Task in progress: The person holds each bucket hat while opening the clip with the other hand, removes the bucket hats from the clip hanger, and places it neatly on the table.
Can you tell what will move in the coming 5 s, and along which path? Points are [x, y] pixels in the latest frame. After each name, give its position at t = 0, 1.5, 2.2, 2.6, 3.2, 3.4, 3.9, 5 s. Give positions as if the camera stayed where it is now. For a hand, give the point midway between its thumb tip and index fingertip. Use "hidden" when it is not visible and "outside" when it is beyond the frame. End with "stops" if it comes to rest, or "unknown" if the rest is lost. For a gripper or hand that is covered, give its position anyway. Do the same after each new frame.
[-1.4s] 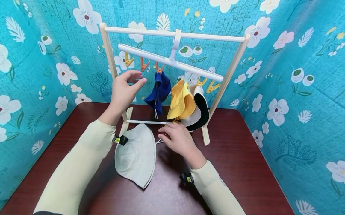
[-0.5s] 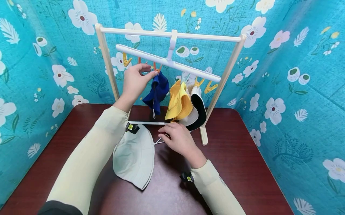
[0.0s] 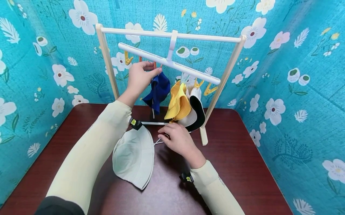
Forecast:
right hand: [161, 134] [161, 131] [161, 115] [162, 110] [160, 106] [158, 103] [158, 100] [167, 104]

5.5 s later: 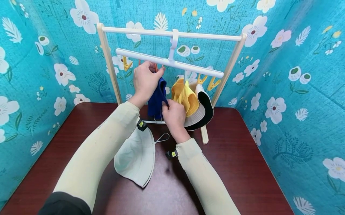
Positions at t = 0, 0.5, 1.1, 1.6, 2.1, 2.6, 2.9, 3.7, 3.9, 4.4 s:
blue bucket hat: [157, 99] [158, 99] [160, 100] [161, 100] [162, 101] [163, 101] [165, 102] stops
right hand: [167, 105] [168, 106] [170, 106] [171, 106] [172, 108] [173, 109] [175, 111] stops

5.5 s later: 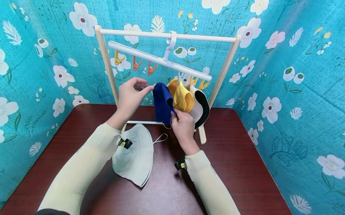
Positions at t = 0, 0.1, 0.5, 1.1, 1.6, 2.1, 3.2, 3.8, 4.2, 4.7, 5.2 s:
blue bucket hat: [163, 103] [163, 103] [163, 104] [163, 104] [163, 104] [161, 106] [157, 115] [154, 122] [153, 130] [152, 140] [153, 145]
left hand: [153, 85] [153, 88] [153, 103] [144, 115] [144, 124] [148, 127] [134, 118] stops
right hand: [175, 111] [175, 112] [175, 113] [176, 113] [176, 114] [176, 115] [174, 120] [174, 123] [173, 127] [172, 134] [172, 139]

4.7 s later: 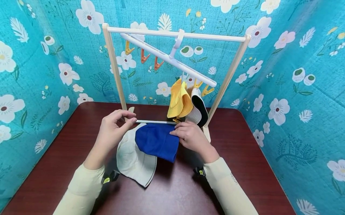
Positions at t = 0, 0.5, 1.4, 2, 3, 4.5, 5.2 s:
blue bucket hat: [157, 140] [158, 145] [160, 146] [160, 148] [160, 152] stops
left hand: [137, 118] [137, 118] [136, 118] [136, 118] [136, 119] [142, 123] [143, 124]
right hand: [177, 134] [177, 139] [180, 142] [179, 147] [180, 154] [178, 143] [181, 134]

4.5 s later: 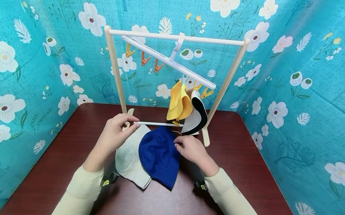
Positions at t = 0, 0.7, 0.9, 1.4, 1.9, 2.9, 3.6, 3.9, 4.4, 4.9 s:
left hand: [142, 124] [143, 125] [142, 124] [140, 123] [145, 124] [175, 92] [181, 84] [185, 82] [189, 81] [191, 81]
right hand: [178, 144] [181, 136] [185, 133] [188, 128] [193, 125] stops

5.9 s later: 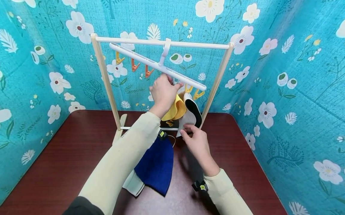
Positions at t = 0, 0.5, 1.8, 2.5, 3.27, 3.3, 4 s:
yellow bucket hat: [175, 109] [175, 109] [175, 109] [175, 109] [170, 113] stops
right hand: [185, 129] [185, 129] [185, 129] [187, 125] [180, 124] stops

